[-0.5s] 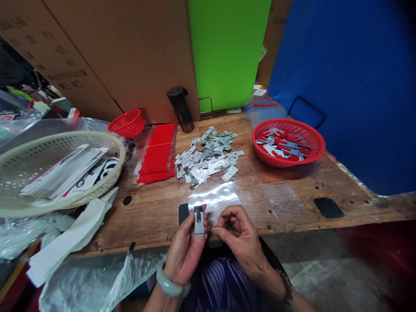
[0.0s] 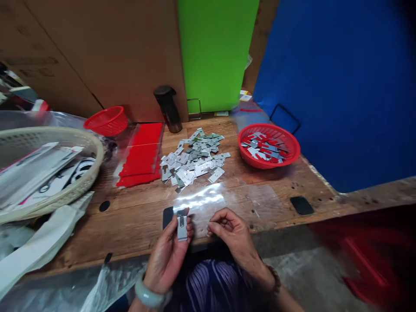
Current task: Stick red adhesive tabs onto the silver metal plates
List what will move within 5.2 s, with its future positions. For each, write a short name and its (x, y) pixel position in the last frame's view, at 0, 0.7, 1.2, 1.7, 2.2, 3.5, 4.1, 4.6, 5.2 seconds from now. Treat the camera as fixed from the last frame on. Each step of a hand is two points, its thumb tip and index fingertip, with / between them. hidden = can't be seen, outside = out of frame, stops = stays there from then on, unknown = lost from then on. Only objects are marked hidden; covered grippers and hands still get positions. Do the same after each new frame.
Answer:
silver metal plate: (182, 225) (183, 228) (180, 228) (190, 239) (198, 234) (195, 219) (190, 221) (190, 214) (194, 218)
left hand: (180, 219)/(187, 211) (180, 222)/(188, 211) (176, 230)/(186, 216) (184, 233)/(196, 225) (196, 228)/(200, 224) (199, 224)/(200, 233) (198, 230)/(200, 246) (196, 227)/(201, 234) (198, 230)/(204, 235)
right hand: (208, 224)/(213, 226) (266, 238)/(267, 254) unknown

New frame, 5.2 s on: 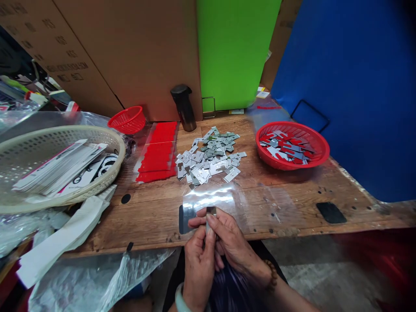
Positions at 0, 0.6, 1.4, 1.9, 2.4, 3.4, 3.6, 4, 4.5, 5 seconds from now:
silver metal plate: (211, 218) (209, 217) (214, 219) (213, 219) (211, 236) (213, 229) (213, 229) (211, 229) (210, 230) (208, 233)
left hand: (215, 230)/(220, 236) (214, 230)/(216, 242) (216, 233)/(220, 247) (215, 229)/(219, 242) (205, 216)/(205, 233) (209, 219)/(206, 234) (211, 221)/(206, 239) (207, 219)/(203, 239) (202, 216)/(200, 235) (204, 216)/(200, 235)
right hand: (210, 216)/(200, 215) (212, 211)/(201, 220) (212, 218)/(203, 223) (221, 214)/(213, 216) (211, 226)/(218, 238) (209, 232)/(216, 241) (209, 231)/(211, 241) (212, 227)/(209, 238) (215, 224)/(210, 227) (216, 229)/(209, 235)

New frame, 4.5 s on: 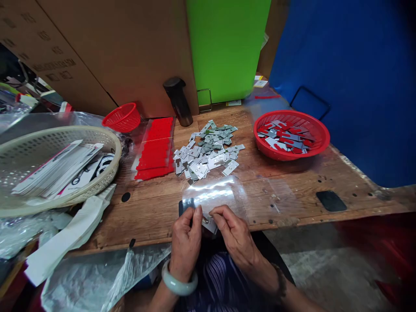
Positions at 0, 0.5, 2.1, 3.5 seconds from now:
silver metal plate: (209, 224) (207, 226) (174, 212) (177, 213)
left hand: (201, 210)/(200, 229) (202, 210)/(199, 229) (170, 202)/(169, 216) (171, 206)/(173, 216)
right hand: (213, 218)/(209, 221) (215, 223)/(208, 228) (338, 215)/(350, 218) (327, 166)/(320, 168)

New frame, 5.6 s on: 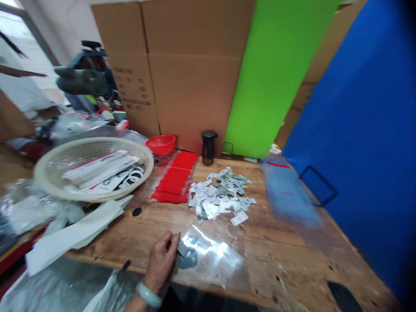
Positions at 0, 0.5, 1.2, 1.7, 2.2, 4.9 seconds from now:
silver metal plate: (183, 249) (180, 248) (155, 244) (146, 238) (147, 237) hidden
small empty red basket: (161, 145) (161, 145) (161, 145) (161, 145) (161, 145) (280, 210)
clear empty backing sheet: (212, 258) (212, 258) (212, 258) (205, 255) (215, 250) hidden
left hand: (180, 236)/(175, 251) (177, 235)/(175, 250) (157, 227)/(158, 230) (147, 230)/(148, 226) (147, 231)/(149, 226) unknown

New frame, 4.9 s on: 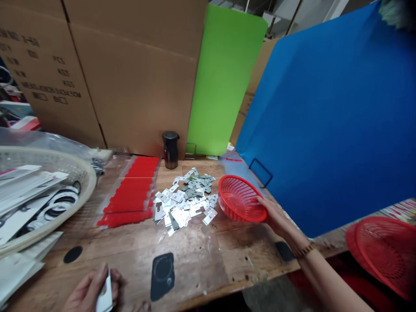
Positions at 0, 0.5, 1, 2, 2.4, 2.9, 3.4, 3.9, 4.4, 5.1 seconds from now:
silver metal plate: hidden (104, 297) (106, 295) (115, 292) (178, 290) (190, 288) (189, 285) (165, 265) (156, 255) (129, 266)
small empty red basket: (242, 199) (255, 211) (250, 210) (247, 206) stops
right hand: (256, 198)/(252, 202) (270, 204)/(264, 202) (266, 207)/(259, 208) unknown

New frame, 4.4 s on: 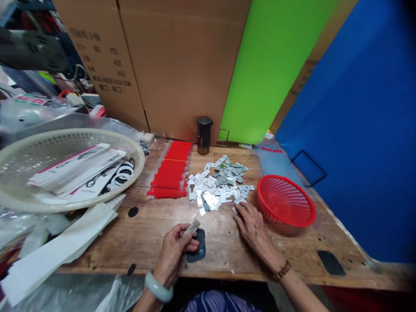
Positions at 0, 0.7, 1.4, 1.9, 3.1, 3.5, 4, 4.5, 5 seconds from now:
silver metal plate: (192, 229) (171, 231) (171, 233) (173, 232) (166, 232) (126, 243) (186, 226) hidden hidden
small empty red basket: (285, 202) (285, 202) (285, 202) (285, 202) (285, 202) (285, 202) (285, 202) (285, 202) (288, 193)
sheet of red adhesive tabs: hidden (165, 178) (166, 179) (165, 178) (163, 187) (184, 238) (206, 239) (206, 236) (216, 235)
left hand: (198, 230)/(194, 229) (174, 226)/(175, 232) (173, 228)/(175, 233) (173, 228)/(176, 234) (165, 231)/(167, 236) (128, 237)/(128, 235) (186, 226)/(187, 230) (198, 241)/(200, 239) (206, 238)/(208, 234)
right hand: (239, 217)/(235, 206) (168, 188)/(167, 180) (165, 182)/(166, 177) (165, 170)/(167, 173) (177, 191)/(180, 201) (223, 270)/(219, 269) (263, 257)/(255, 242) (259, 232)/(251, 221) (281, 210)/(275, 204)

